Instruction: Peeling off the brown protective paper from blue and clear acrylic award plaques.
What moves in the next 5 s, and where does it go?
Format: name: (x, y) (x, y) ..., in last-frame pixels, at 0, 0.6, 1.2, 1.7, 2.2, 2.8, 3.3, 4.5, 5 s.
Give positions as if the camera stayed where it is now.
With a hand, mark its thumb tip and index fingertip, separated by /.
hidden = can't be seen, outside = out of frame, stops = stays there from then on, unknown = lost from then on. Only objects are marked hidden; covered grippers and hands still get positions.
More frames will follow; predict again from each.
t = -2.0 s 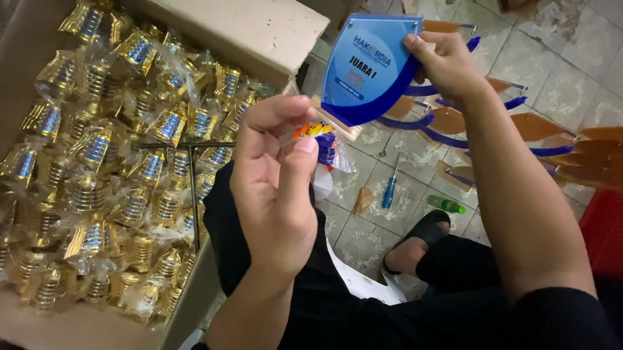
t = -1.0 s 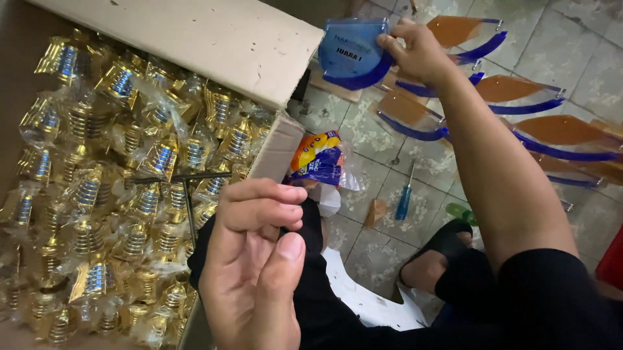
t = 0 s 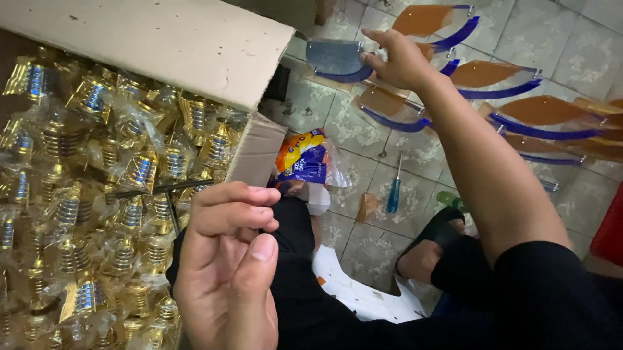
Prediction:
blue printed acrylic award plaque: (337, 60) (344, 74) stops
acrylic plaque with brown paper: (391, 108) (391, 108) (391, 108) (391, 108) (391, 108) (391, 108) (391, 108) (441, 317) (416, 306)
crumpled white paper scrap: hidden hidden (408, 134) (350, 203) (365, 208) (370, 210) (375, 211) (375, 211) hidden
left hand: (266, 249)/(265, 213) (270, 254)/(271, 219) (273, 246)/(271, 209) (273, 275)/(263, 236) (320, 282)/(325, 244) (288, 267)/(284, 235) (304, 240)/(304, 206) outside/(497, 292) (477, 315)/(485, 268)
right hand: (367, 60)/(366, 32) (361, 77)/(368, 45) (401, 119)/(401, 111) (348, 203)/(360, 194) (363, 208)/(371, 201) (407, 163)/(413, 160) (416, 116)/(450, 101) (571, 321)/(552, 288) (558, 301)/(544, 293)

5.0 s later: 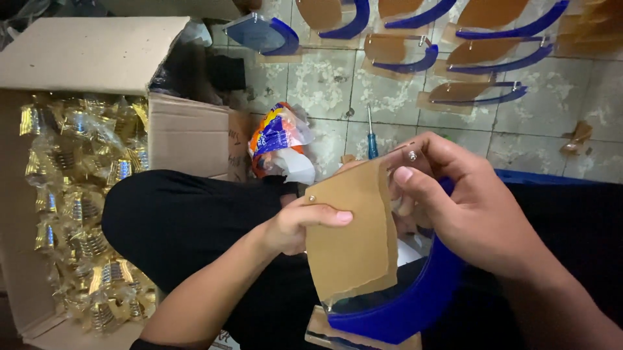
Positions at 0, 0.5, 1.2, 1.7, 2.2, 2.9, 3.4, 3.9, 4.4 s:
acrylic plaque with brown paper: (378, 248) (389, 221) (368, 207) (364, 185) (366, 193) (363, 205) (365, 203) (365, 205) (358, 202)
left hand: (339, 218)/(369, 175) (349, 214)/(364, 204) (332, 211)/(351, 202) (319, 204)/(348, 195) (323, 212)/(348, 203) (318, 226)/(371, 165) (323, 216)/(338, 215) (325, 218)/(347, 207) (316, 214)/(348, 198)
right hand: (402, 177)/(390, 174) (392, 155)/(401, 132) (388, 153)/(388, 144) (381, 165)/(395, 157) (384, 162)/(383, 152) (382, 159)/(391, 158) (384, 162)/(385, 150) (385, 164)/(387, 154) (386, 161)/(384, 136)

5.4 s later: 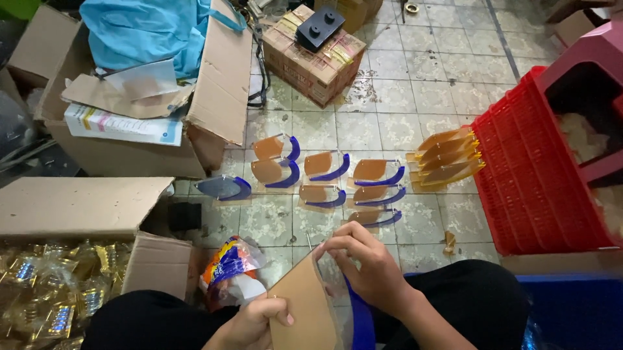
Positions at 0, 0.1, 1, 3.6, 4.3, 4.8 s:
acrylic plaque with brown paper: (316, 306) (316, 307) (321, 340) hidden (307, 311) (281, 306)
right hand: (332, 256)/(324, 252) (329, 257)/(321, 255) (331, 248)/(330, 263) (289, 221)/(289, 222) (326, 242)/(315, 243) (298, 245)/(297, 234)

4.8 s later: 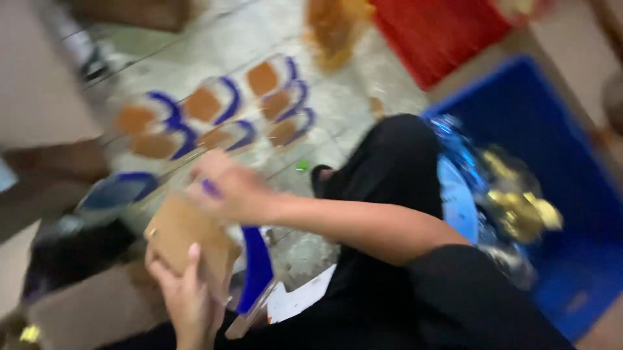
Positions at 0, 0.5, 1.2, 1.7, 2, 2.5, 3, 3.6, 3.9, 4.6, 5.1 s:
acrylic plaque with brown paper: (214, 253) (232, 259) (240, 237) (236, 228) (232, 232) (233, 237) (228, 243) (216, 239) (220, 233) (250, 249) (247, 256)
left hand: (193, 253)/(161, 236) (219, 242)/(192, 224) (245, 225)/(222, 205) (241, 226)/(218, 205) (240, 226)/(217, 206) (239, 229)/(216, 208) (232, 231)/(209, 207) (223, 227)/(197, 204) (221, 228)/(194, 205) (242, 248)/(234, 216) (248, 257)/(244, 223)
right hand: (198, 192)/(193, 182) (198, 218)/(200, 215) (199, 206)/(192, 196) (205, 206)/(215, 205) (203, 212)/(207, 211) (204, 219)/(196, 217) (198, 219)/(188, 211) (189, 209)/(176, 206) (214, 173)/(202, 179) (239, 158)/(212, 173) (248, 213)/(240, 212)

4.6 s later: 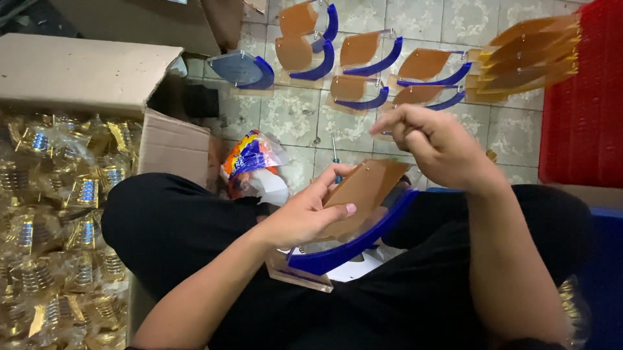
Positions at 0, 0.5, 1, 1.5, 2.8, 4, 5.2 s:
acrylic plaque with brown paper: (355, 214) (353, 219) (366, 258) (375, 260) (321, 176) (328, 195) (356, 87)
left hand: (350, 208)/(357, 175) (354, 220)/(364, 188) (359, 258)/(377, 250) (356, 267)/(387, 254) (324, 191)/(337, 158) (309, 198)/(328, 178) (334, 173)/(305, 145)
right hand: (413, 132)/(376, 128) (381, 184)/(373, 177) (405, 240)/(386, 232) (403, 234)/(395, 244) (324, 141)/(324, 140) (372, 70)/(340, 122) (396, 126)/(384, 120)

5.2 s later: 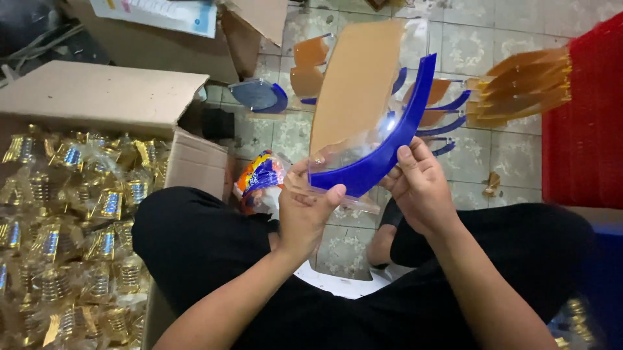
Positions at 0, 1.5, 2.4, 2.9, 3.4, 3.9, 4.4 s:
acrylic plaque with brown paper: (368, 112) (385, 151) (394, 150) (396, 150) (397, 151) (391, 150) (390, 157)
left hand: (347, 189)/(320, 163) (361, 207)/(350, 178) (362, 208)/(350, 178) (363, 207)/(351, 177) (363, 209)/(349, 178) (351, 194)/(338, 176) (358, 197)/(344, 176)
right hand: (404, 147)/(393, 142) (357, 178)/(363, 177) (362, 180)/(362, 178) (363, 179)/(363, 171) (364, 182)/(360, 178) (361, 186)/(358, 182) (391, 169)/(389, 164)

